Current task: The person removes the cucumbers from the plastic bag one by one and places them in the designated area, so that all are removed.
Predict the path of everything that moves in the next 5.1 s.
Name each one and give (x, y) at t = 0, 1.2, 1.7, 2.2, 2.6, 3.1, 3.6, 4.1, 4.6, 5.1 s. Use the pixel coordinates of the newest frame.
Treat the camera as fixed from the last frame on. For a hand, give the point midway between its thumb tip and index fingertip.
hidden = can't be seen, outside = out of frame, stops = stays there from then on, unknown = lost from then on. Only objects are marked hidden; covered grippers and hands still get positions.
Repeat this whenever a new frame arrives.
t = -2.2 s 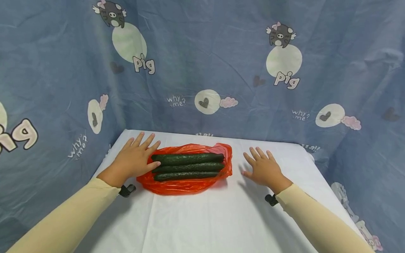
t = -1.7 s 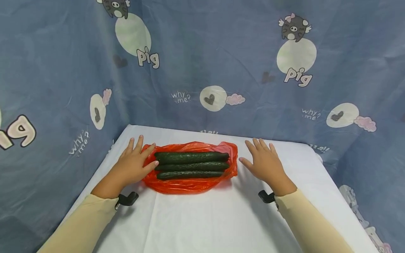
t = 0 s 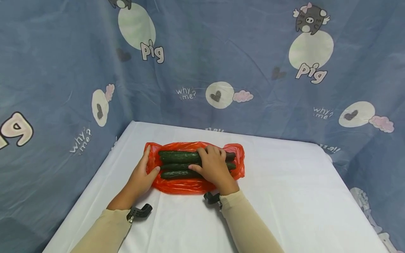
dark green cucumber: (196, 157) (194, 157) (197, 156) (212, 150) (224, 150) (237, 148) (251, 148) (264, 153) (276, 157) (283, 161)
right hand: (188, 159) (187, 159) (190, 158) (204, 153) (214, 152) (228, 149) (241, 149) (254, 154) (265, 157) (273, 159)

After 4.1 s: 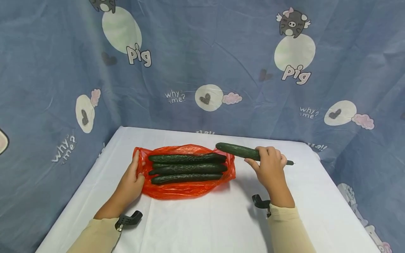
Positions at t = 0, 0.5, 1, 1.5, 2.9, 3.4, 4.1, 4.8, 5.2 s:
dark green cucumber: (254, 154) (265, 157) (272, 161) (273, 166) (271, 173) stops
right hand: (244, 155) (255, 157) (263, 160) (262, 164) (258, 171) (256, 170) (249, 163) (228, 155) (210, 153)

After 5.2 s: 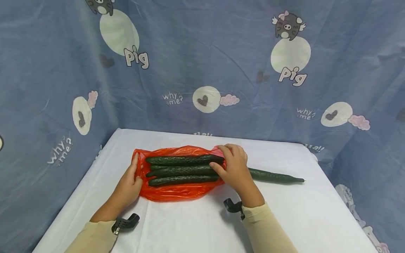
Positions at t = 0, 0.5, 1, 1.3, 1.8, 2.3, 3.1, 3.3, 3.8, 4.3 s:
right hand: (207, 155) (186, 160) (178, 166) (179, 168) (179, 171) (180, 171) (183, 174) (183, 172) (182, 170) (181, 168)

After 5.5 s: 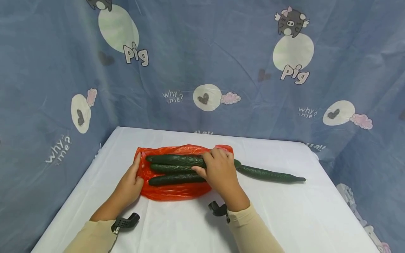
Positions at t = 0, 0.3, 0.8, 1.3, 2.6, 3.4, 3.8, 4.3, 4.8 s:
dark green cucumber: (196, 162) (203, 163) (216, 166) (233, 171) (266, 180) (276, 184) stops
right hand: (194, 166) (201, 167) (216, 170) (228, 174) (260, 180) (269, 183) stops

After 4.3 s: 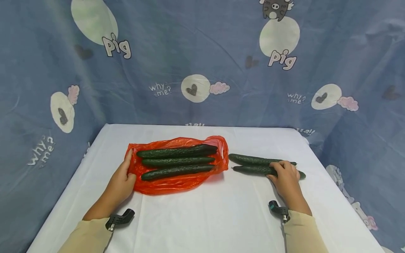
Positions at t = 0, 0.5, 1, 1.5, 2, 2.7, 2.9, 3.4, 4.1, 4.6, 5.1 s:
right hand: (262, 170) (259, 170) (252, 166) (237, 169) (220, 165) (194, 161) (189, 160) (178, 157) (171, 153) stops

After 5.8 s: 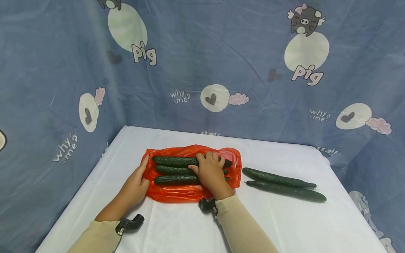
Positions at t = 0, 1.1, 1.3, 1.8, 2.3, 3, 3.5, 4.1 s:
dark green cucumber: (192, 162) (191, 160) (190, 160) (187, 159) (193, 154) (219, 155) (235, 162) (251, 167)
right hand: (187, 163) (188, 163) (188, 163) (185, 160) (190, 156) (213, 155) (230, 161) (244, 169)

